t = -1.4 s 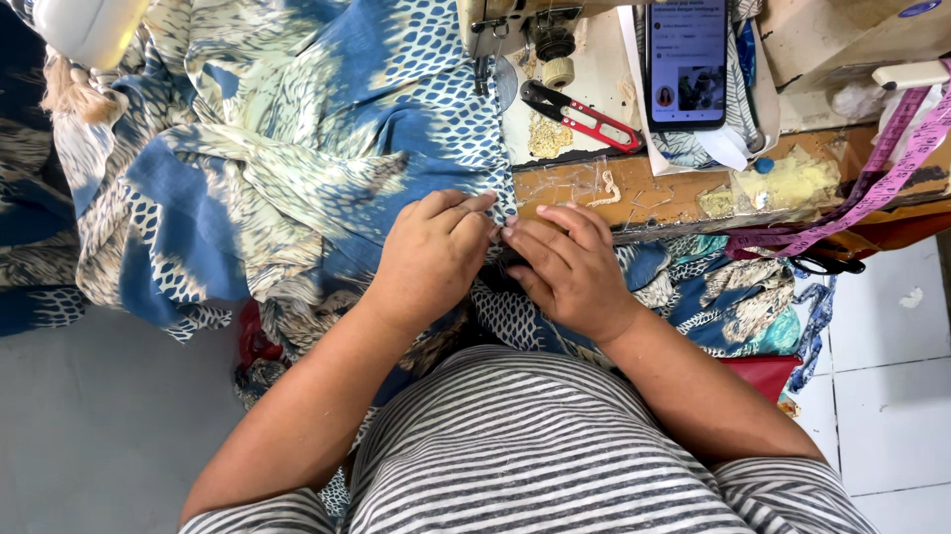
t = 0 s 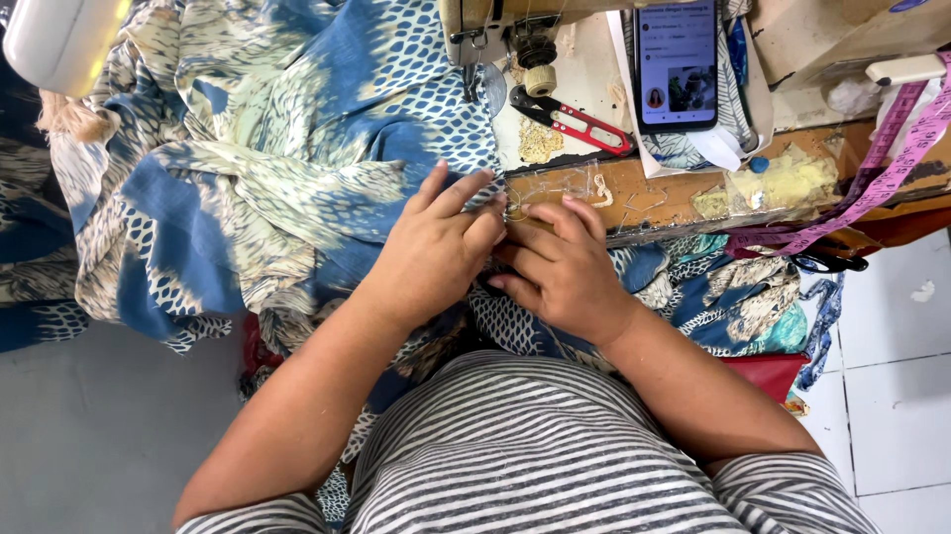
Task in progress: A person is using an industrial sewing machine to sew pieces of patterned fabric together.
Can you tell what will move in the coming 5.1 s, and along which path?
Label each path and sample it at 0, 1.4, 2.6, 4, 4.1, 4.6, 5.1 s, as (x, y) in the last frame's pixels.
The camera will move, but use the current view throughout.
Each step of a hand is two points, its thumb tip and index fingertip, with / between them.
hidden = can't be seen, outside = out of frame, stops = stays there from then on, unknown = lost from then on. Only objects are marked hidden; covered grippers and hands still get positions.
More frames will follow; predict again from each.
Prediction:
blue and cream patterned fabric: (290, 163) (254, 159) (259, 154) (259, 178) stops
red thread snips: (574, 122) (608, 136) (605, 91) stops
left hand: (503, 230)/(495, 220) (468, 202)/(471, 192) (479, 179)/(482, 155) (306, 234)/(260, 193) (385, 270)/(351, 222) (437, 224)/(442, 218) (455, 222)/(433, 260)
right hand: (490, 273)/(500, 251) (511, 159)/(484, 155) (488, 178)/(491, 131) (518, 268)/(514, 233) (498, 278)/(493, 250) (519, 227)/(516, 208) (466, 238)/(469, 187)

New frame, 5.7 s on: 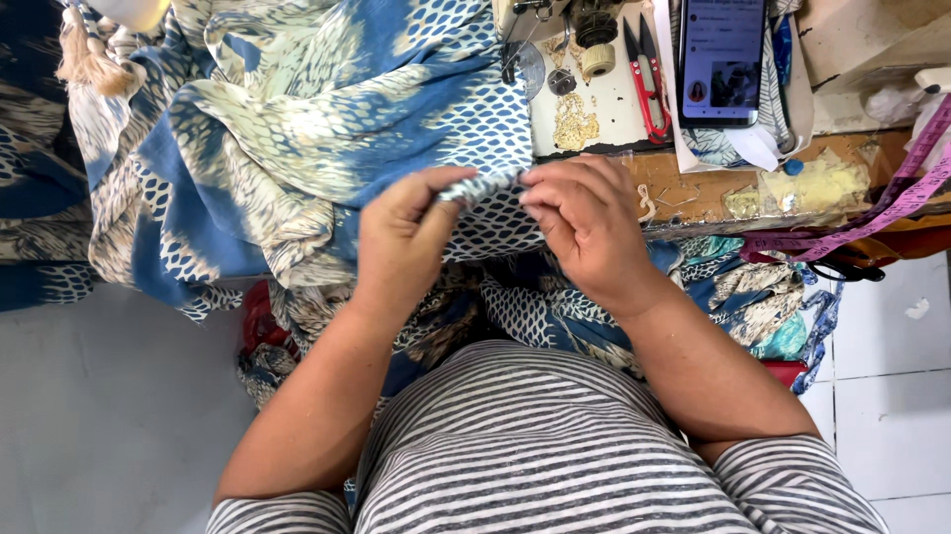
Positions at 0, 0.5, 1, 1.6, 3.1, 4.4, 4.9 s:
blue and cream patterned fabric: (305, 141) (310, 134) (314, 142) (308, 142) (313, 142) (289, 114) (277, 119)
left hand: (457, 197)/(470, 177) (521, 229)/(531, 216) (526, 249)/(537, 230) (525, 234)/(525, 222) (496, 274)/(498, 258) (520, 140)/(488, 74) (510, 136)/(495, 76)
right hand: (532, 202)/(526, 197) (566, 217)/(547, 205) (559, 214)/(537, 212) (569, 221)/(542, 200) (535, 278)/(529, 273) (524, 197)/(518, 195) (540, 178)/(521, 165)

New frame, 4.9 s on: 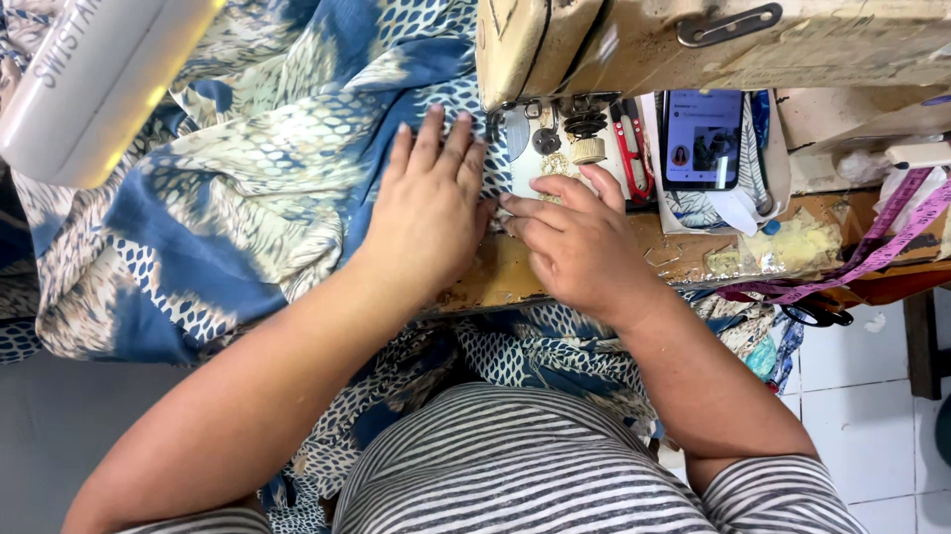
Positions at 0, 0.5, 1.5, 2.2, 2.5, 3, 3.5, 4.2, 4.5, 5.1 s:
blue and cream patterned fabric: (253, 185) (249, 177) (251, 167) (246, 165) (247, 165) (252, 166) (252, 164) (248, 168) stops
left hand: (497, 194)/(482, 132) (485, 184)/(478, 120) (489, 179)/(483, 172) (478, 147)/(476, 142) (482, 150)/(477, 146) (478, 177)/(482, 166) (476, 195)/(482, 167) (476, 180)/(478, 157) (486, 165)/(475, 148) (485, 163)/(475, 136)
right hand: (528, 239)/(508, 226) (526, 214)/(503, 195) (554, 170)/(528, 165) (541, 180)/(512, 178) (539, 179)/(508, 163) (533, 185)/(513, 184) (542, 194)/(517, 192) (538, 193)/(521, 173) (767, 160)/(755, 139) (829, 198)/(825, 171)

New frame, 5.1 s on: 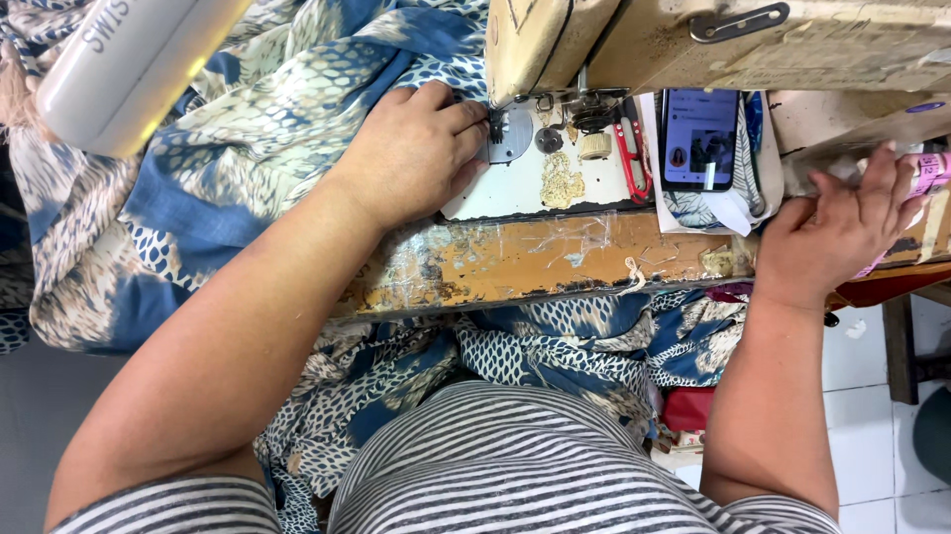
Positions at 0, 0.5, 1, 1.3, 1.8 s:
blue and cream patterned fabric: (245, 160) (248, 154) (233, 151) (233, 143) (183, 181)
left hand: (485, 160)/(475, 134) (489, 171)/(479, 145) (470, 88)/(462, 72) (466, 64)/(459, 53) (264, 133)/(263, 134)
right hand: (814, 201)/(810, 175) (816, 194)/(799, 184) (806, 189)/(797, 170) (804, 189)/(798, 174) (668, 170)/(668, 133)

